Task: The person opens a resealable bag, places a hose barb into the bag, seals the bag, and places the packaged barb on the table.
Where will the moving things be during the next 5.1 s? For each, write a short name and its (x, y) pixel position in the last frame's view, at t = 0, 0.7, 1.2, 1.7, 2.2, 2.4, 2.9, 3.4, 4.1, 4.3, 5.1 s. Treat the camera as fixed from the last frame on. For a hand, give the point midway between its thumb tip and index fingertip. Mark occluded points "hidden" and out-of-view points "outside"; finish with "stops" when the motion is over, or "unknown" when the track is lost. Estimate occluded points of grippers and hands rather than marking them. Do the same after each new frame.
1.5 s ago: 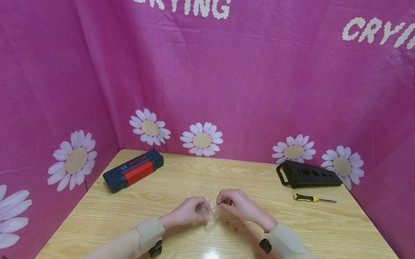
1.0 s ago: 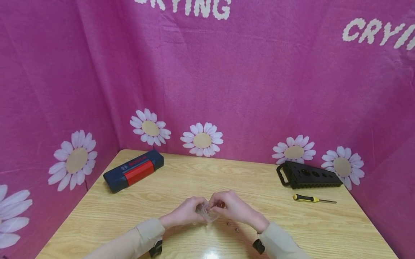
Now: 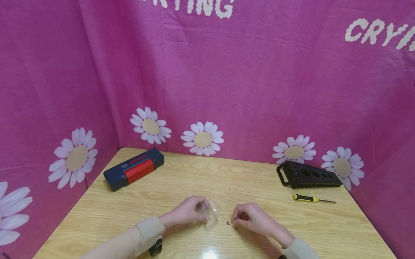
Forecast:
small metal hose barb: (236, 229) (235, 229) (233, 225) (226, 211) (210, 210) hidden hidden hidden hidden hidden hidden
small metal hose barb: (228, 223) (228, 223) (228, 223) (228, 223) (228, 223) (228, 223) (228, 223) (227, 223) (226, 219) (226, 212) hidden
right hand: (234, 218) (237, 224) (236, 219) (228, 208) (214, 206) (214, 204) (228, 206) (229, 219) (229, 215) (229, 208) (213, 204)

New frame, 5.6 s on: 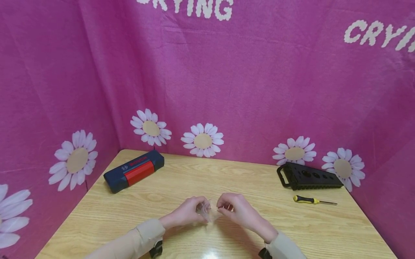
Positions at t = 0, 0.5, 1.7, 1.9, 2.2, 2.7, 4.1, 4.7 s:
clear resealable plastic bag: (209, 213) (210, 212) (208, 208) (202, 213) (200, 215) (200, 214) (203, 211) (214, 206)
left hand: (211, 212) (212, 211) (213, 204) (212, 199) (210, 188) (210, 185) stops
right hand: (220, 205) (223, 209) (222, 200) (223, 197) (223, 196) (220, 194) (222, 197) (229, 187)

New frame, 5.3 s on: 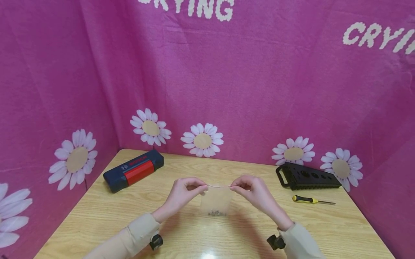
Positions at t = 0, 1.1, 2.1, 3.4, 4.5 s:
right hand: (233, 185) (225, 186) (217, 186) (223, 187) (235, 186)

